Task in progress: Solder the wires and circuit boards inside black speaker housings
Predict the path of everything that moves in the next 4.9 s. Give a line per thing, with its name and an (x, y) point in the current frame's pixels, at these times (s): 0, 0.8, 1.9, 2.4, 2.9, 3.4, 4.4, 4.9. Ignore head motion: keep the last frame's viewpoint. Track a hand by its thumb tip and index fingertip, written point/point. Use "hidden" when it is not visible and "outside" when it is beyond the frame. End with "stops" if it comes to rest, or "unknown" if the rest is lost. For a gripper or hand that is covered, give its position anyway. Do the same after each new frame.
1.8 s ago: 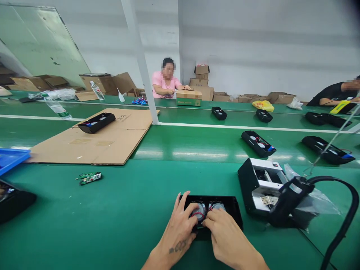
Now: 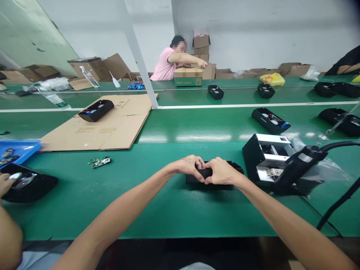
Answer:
black speaker housing: (214, 175) (215, 174) (216, 186) (222, 187) (225, 189) (219, 189) (218, 185) (223, 183)
black electric screwdriver: (297, 167) (297, 167) outside (316, 165) (347, 219) (296, 203) (237, 185) (346, 197)
left hand: (204, 183)/(199, 176) (206, 184)/(199, 177) (204, 197)/(205, 197) (211, 201)/(210, 199) (215, 206)/(213, 202) (216, 201)/(215, 200) (217, 200)/(223, 196) (212, 194)/(206, 187)
right hand: (206, 183)/(208, 178) (206, 182)/(204, 177) (322, 167)/(328, 170) (287, 161)/(293, 162) (307, 209)/(293, 199) unknown

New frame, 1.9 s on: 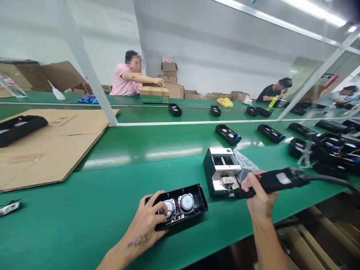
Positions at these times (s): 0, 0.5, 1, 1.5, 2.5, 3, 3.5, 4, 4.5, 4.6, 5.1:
black speaker housing: (177, 208) (183, 208) (186, 209) (179, 211) (178, 207) (182, 203) (183, 209) (182, 215) (180, 214) stops
black electric screwdriver: (271, 182) (242, 172) (238, 217) (213, 212) (177, 205) (245, 197) (234, 194) (234, 195) (234, 194) (235, 194) (255, 170)
left hand: (164, 226)/(164, 225) (172, 228)/(170, 226) (175, 233)/(173, 229) (176, 227)/(175, 226) (177, 225)/(182, 218) (170, 220)/(164, 213) (167, 231)/(166, 220) (187, 236)/(185, 220) (187, 231)/(184, 225) (187, 231)/(183, 225) (192, 228)/(186, 223)
right hand: (245, 173)/(250, 174) (226, 171)/(231, 171) (224, 215)/(220, 207) unknown

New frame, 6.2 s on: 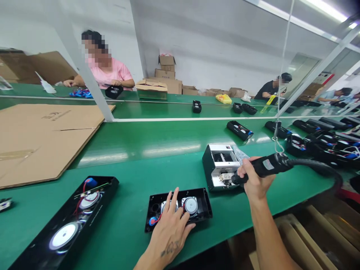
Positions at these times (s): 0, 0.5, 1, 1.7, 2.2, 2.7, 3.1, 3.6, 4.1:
black electric screwdriver: (262, 167) (259, 169) (243, 156) (252, 172) (258, 167) (273, 175) (261, 169) (265, 170) (259, 169)
left hand: (192, 221)/(186, 222) (192, 221)/(187, 222) (192, 220)/(187, 220) (193, 220)/(188, 220) stops
right hand: (244, 159)/(249, 161) (241, 160)/(246, 163) (226, 152)/(231, 156) (238, 162)/(243, 165) (239, 160)/(243, 163) (251, 164)/(256, 168) (243, 160)/(247, 163) (244, 160)/(248, 163) (240, 160)/(245, 164)

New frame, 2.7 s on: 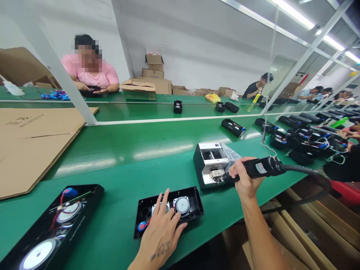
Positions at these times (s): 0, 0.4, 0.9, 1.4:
black electric screwdriver: (255, 169) (245, 164) (248, 164) (243, 164)
right hand: (236, 160)/(240, 163) (228, 157)/(233, 159) (229, 156)/(234, 159) (226, 157)/(231, 160)

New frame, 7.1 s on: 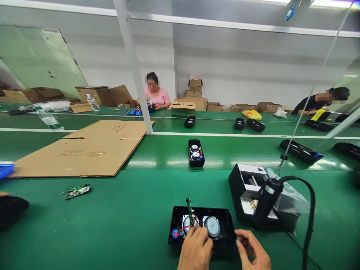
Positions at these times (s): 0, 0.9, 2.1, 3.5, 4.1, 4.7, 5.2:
black speaker housing: (202, 227) (201, 232) (206, 232) (201, 217) (202, 216) (203, 218) (206, 229)
green circuit board: (190, 211) (196, 213) hidden hidden hidden hidden (212, 240)
left hand: (208, 239)/(209, 248) (185, 222)/(187, 226) (184, 249)/(192, 243) (194, 228)/(185, 217) (195, 228)/(186, 218) (195, 231)/(187, 222) (192, 250)/(191, 248)
right hand: (237, 239)/(235, 237) (201, 216)/(195, 216) (205, 248)/(195, 250) (197, 227)/(196, 220) (196, 225)/(194, 221) (196, 228)/(195, 223) (238, 231)/(238, 244)

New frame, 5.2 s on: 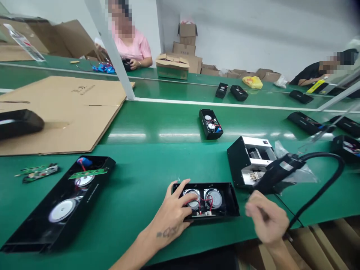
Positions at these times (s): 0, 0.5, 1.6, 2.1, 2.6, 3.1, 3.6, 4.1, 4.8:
black speaker housing: (205, 201) (205, 202) (208, 197) (209, 196) (208, 196) (209, 196) stops
black electric screwdriver: (277, 173) (277, 173) outside (336, 177) outside (356, 177) outside outside (306, 186)
left hand: (192, 220)/(192, 218) (194, 217)/(190, 216) (196, 208)/(199, 212) (198, 209)/(200, 212) (196, 208)/(200, 210) (200, 210)/(201, 210) stops
right hand: (243, 205)/(243, 216) (243, 201)/(251, 219) (318, 178)/(321, 176) (301, 166)/(308, 164) outside (314, 164)/(323, 163) outside outside (279, 178)/(282, 177)

